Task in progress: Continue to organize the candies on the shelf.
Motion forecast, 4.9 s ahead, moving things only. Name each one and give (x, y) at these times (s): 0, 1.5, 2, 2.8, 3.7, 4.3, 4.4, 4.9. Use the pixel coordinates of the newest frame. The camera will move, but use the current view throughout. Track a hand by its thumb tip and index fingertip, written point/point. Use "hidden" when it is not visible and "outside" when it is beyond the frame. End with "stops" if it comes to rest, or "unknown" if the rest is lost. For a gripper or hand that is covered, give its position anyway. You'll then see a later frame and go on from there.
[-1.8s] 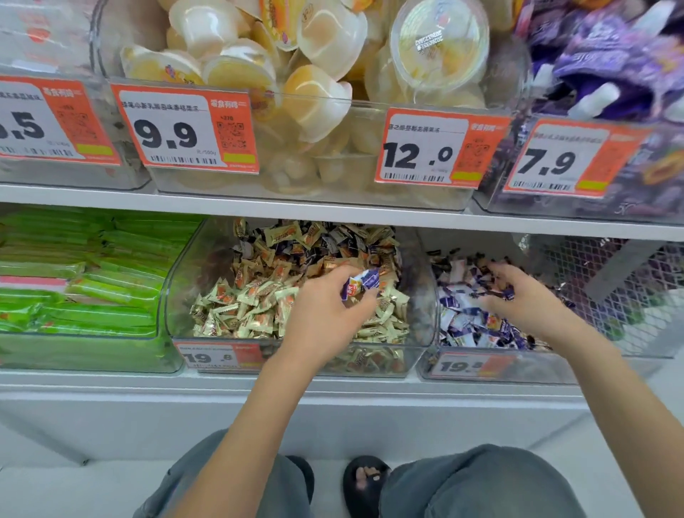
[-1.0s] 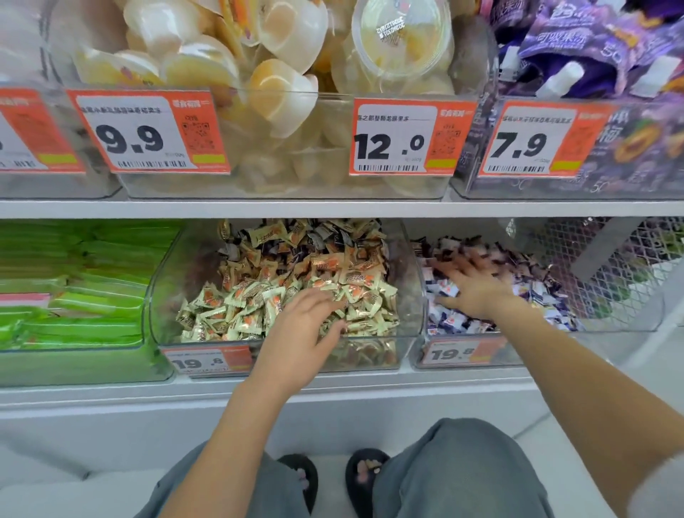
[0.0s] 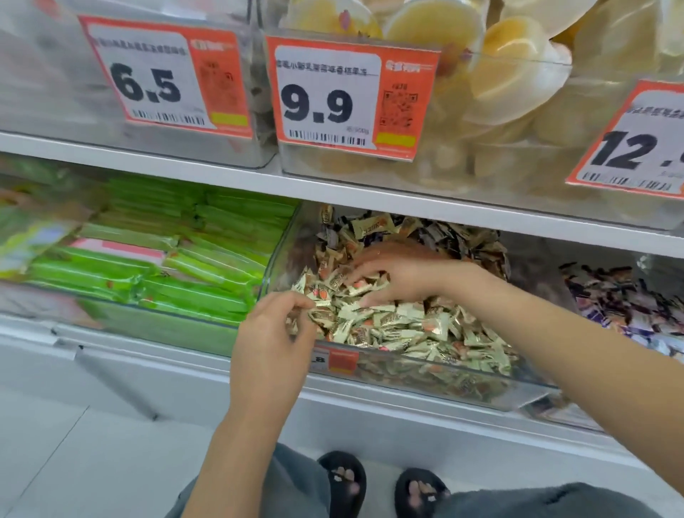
purple and white wrapped candy: hidden (352, 239) (483, 272) hidden hidden hidden hidden hidden
bunch of purple wrapped candies: hidden hidden hidden hidden (340, 228) (409, 246) (425, 257) (486, 282)
left hand: (302, 313)/(315, 305) (307, 307)/(313, 298) (346, 332)/(354, 330) (327, 343)/(334, 340) (360, 329)/(359, 340) (412, 267)/(374, 230) (432, 281)/(407, 246) (458, 308)/(453, 276)
right hand: (356, 302)/(344, 285) (349, 221)/(339, 223) (486, 247)/(473, 254) (417, 242)/(400, 234) (325, 240)/(328, 224) (386, 245)/(394, 228) (408, 252)/(409, 240) (461, 281)/(468, 267)

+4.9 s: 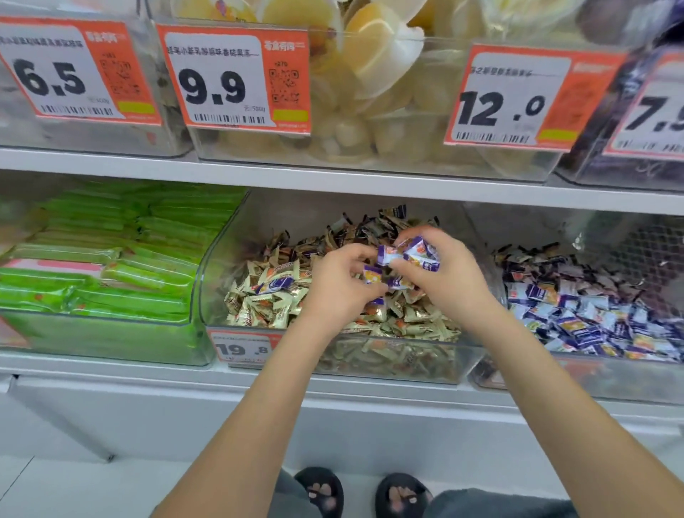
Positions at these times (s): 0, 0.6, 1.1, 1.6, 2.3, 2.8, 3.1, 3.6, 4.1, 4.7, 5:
bunch of purple wrapped candies: (411, 254) (548, 302) hidden hidden hidden hidden hidden hidden hidden hidden hidden
purple and white wrapped candy: (372, 274) (436, 269) (525, 251) hidden hidden hidden hidden hidden hidden hidden hidden
purple and white wrapped candy: (375, 308) (375, 308) (375, 308) (349, 299) (473, 243) hidden hidden hidden hidden hidden hidden
left hand: (393, 285)/(386, 256) (442, 278)/(441, 246) (473, 266)/(459, 247) (363, 316)/(370, 294) (360, 272)/(370, 248) (241, 307)/(255, 294) (236, 307)/(254, 296) (270, 299)/(278, 280) (401, 305)/(402, 279) (394, 326)/(403, 309) (375, 305)/(376, 285)
right hand: (390, 256)/(394, 243) (587, 236)/(555, 245) (532, 244)/(537, 235) (392, 313)/(383, 283) (455, 229)/(450, 224) (324, 274)/(313, 259) (263, 307)/(266, 257) (327, 226)/(320, 221) (495, 239)/(485, 244) (475, 246)/(465, 228) (473, 246)/(463, 228)

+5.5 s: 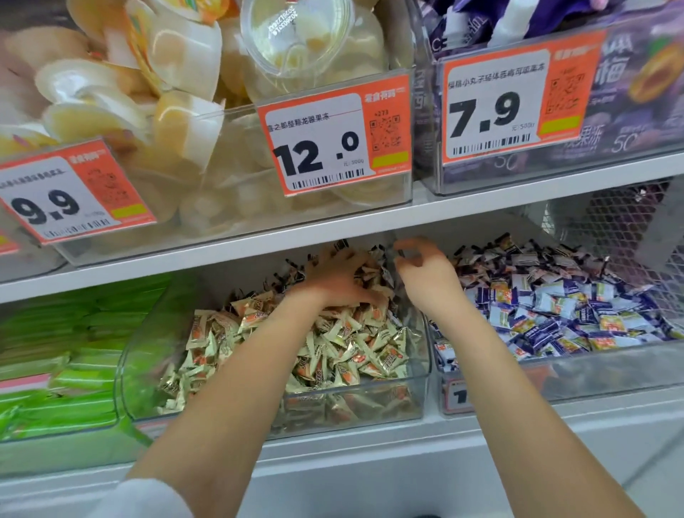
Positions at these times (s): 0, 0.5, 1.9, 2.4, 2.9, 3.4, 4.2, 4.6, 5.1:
purple and white wrapped candy: hidden hidden hidden hidden (341, 343) (347, 315) hidden hidden hidden
purple and white wrapped candy: hidden hidden hidden (371, 302) (371, 302) (371, 302) (371, 302) (371, 302) (388, 317)
left hand: (386, 302)/(374, 261) (336, 341)/(339, 345) (392, 292)/(378, 260) (350, 348)/(353, 322) (343, 346)/(336, 331) (342, 316)/(347, 303) (349, 304)/(353, 281) (353, 337)/(347, 356) (383, 323)/(384, 304)
right hand: (403, 253)/(394, 242) (398, 252)/(393, 243) (384, 296)/(363, 270) (419, 257)/(437, 234) (390, 248)/(387, 241) (351, 262)/(344, 257) (418, 247)/(415, 227) (464, 246)/(444, 236) (440, 243)/(420, 238)

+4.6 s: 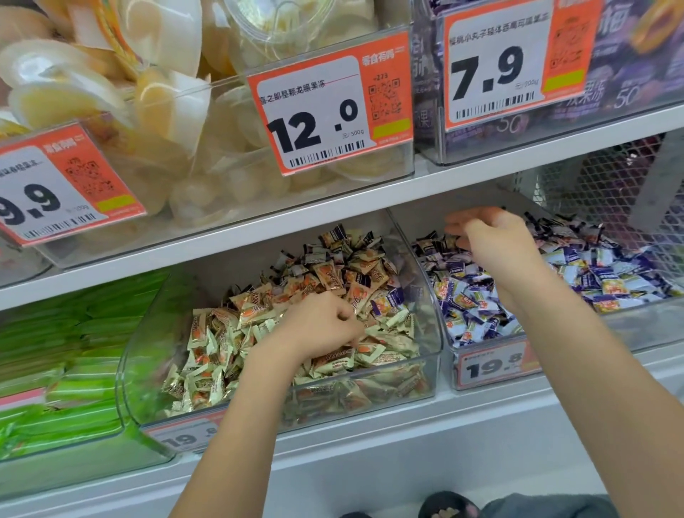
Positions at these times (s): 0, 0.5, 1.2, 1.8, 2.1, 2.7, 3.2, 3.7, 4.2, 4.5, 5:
purple and white wrapped candy: hidden hidden hidden hidden hidden (363, 287) (341, 316) (356, 302) hidden hidden hidden
purple and white wrapped candy: hidden (311, 316) (311, 316) hidden hidden hidden (324, 304) (339, 281) hidden hidden hidden
left hand: (359, 323)/(353, 342) (387, 307)/(385, 288) (398, 262)/(401, 260) (393, 305)/(392, 268) (388, 300)/(395, 279) (375, 291)/(362, 284) (354, 326)/(338, 308) (337, 331)/(309, 308) (368, 311)/(358, 329) (360, 299)/(349, 258) (348, 310)/(359, 279)
right hand: (465, 221)/(443, 212) (441, 220)/(420, 216) (385, 251)/(378, 232) (439, 222)/(441, 209) (436, 226)/(438, 216) (411, 227)/(409, 209) (341, 331)/(315, 283) (349, 273)/(342, 268) (469, 233)/(452, 234) (460, 247)/(441, 245) (446, 247)/(428, 245)

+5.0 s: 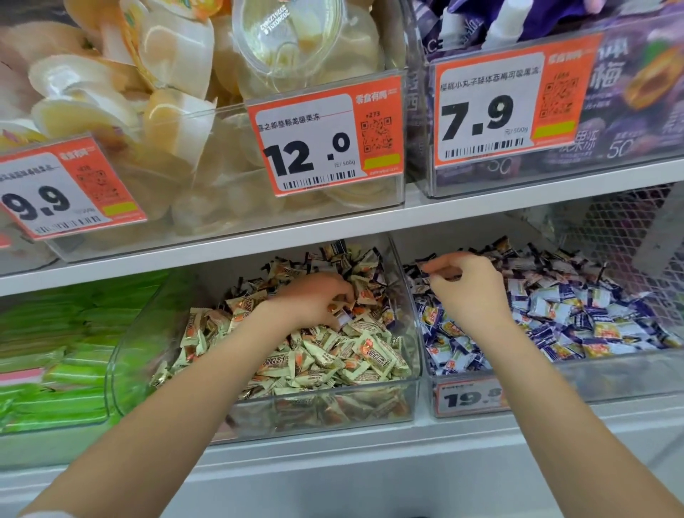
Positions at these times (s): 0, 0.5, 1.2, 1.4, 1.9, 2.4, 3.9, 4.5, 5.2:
purple and white wrapped candy: hidden hidden hidden hidden (355, 289) (384, 283) hidden hidden hidden
left hand: (339, 324)/(354, 293) (359, 313)/(369, 281) (366, 311)/(382, 281) (367, 308)/(371, 279) (367, 301)/(357, 269) (393, 301)/(404, 299) (371, 328)/(368, 328) (394, 330)/(374, 294) (384, 313)/(383, 284)
right hand: (438, 273)/(421, 269) (427, 275)/(409, 271) (420, 278)/(406, 275) (426, 279)/(407, 276) (435, 277)/(420, 275) (382, 291)/(373, 266) (476, 273)/(451, 267) (469, 275)/(444, 267) (463, 283)/(441, 278)

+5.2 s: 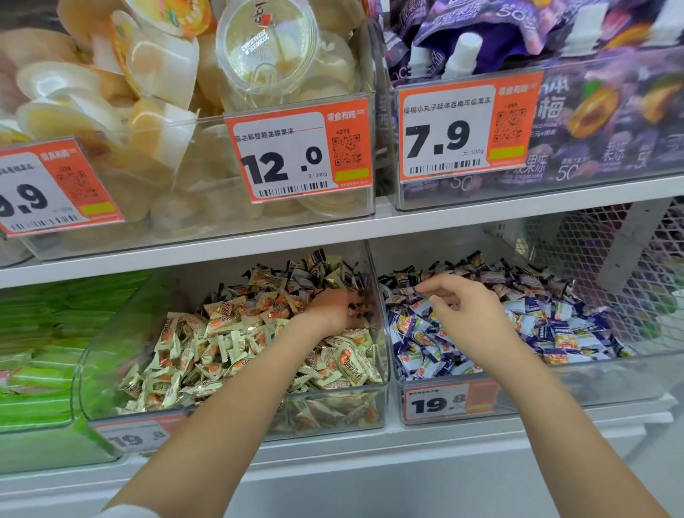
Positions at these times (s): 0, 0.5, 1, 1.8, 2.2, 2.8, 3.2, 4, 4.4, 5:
purple and white wrapped candy: hidden hidden hidden hidden hidden (346, 282) (405, 263) hidden hidden hidden
left hand: (361, 322)/(362, 294) (373, 286)/(382, 285) (340, 301)/(359, 287) (354, 311)/(360, 281) (356, 309)/(359, 286) (352, 290)/(347, 273) (408, 279)/(401, 280) (381, 340)/(374, 294) (301, 361)/(300, 361) (247, 374)/(256, 353)
right hand: (434, 293)/(413, 288) (443, 285)/(420, 277) (469, 284)/(447, 270) (386, 263)/(366, 256) (385, 263)/(363, 255) (392, 264)/(384, 255) (404, 267)/(401, 255) (511, 275)/(481, 268) (333, 293)/(310, 281) (292, 284)/(289, 270)

